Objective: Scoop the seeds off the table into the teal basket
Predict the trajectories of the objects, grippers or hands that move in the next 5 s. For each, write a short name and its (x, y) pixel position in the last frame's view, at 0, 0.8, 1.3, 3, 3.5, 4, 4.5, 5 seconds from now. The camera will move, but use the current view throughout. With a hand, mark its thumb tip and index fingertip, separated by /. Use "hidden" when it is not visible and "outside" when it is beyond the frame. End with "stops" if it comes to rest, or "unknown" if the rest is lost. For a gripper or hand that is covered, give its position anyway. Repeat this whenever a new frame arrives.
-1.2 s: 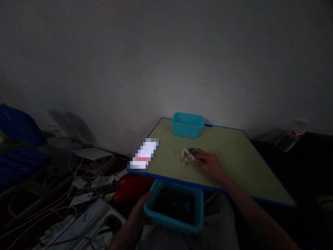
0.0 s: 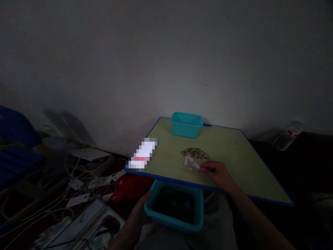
small clear plastic scoop: (191, 162) (196, 144) (197, 145) (193, 150) (192, 152) stops
right hand: (202, 168)/(199, 169) (204, 149)/(201, 149) (204, 149)/(201, 149) (201, 154)/(198, 155) (200, 155)/(197, 156) (200, 156)/(197, 157) stops

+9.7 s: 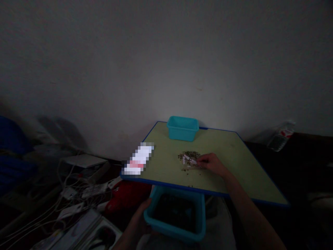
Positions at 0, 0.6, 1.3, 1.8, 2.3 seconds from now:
small clear plastic scoop: (189, 160) (188, 162) (196, 163) (205, 171) (194, 177)
right hand: (198, 164)/(196, 165) (197, 165)/(195, 166) (206, 168)/(204, 169) (217, 178)/(214, 179) (204, 183)/(201, 186)

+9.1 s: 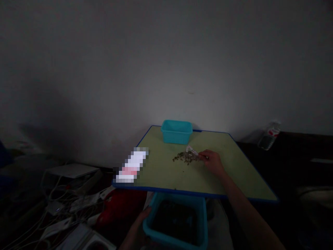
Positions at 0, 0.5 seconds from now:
small clear plastic scoop: (192, 151) (197, 156)
right hand: (200, 155)/(196, 155) (207, 160)/(202, 160)

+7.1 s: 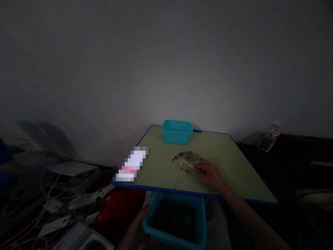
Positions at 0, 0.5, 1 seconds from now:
small clear plastic scoop: (186, 165) (202, 171) (190, 172)
right hand: (196, 169)/(192, 170) (212, 177)/(207, 176) (200, 179)/(196, 181)

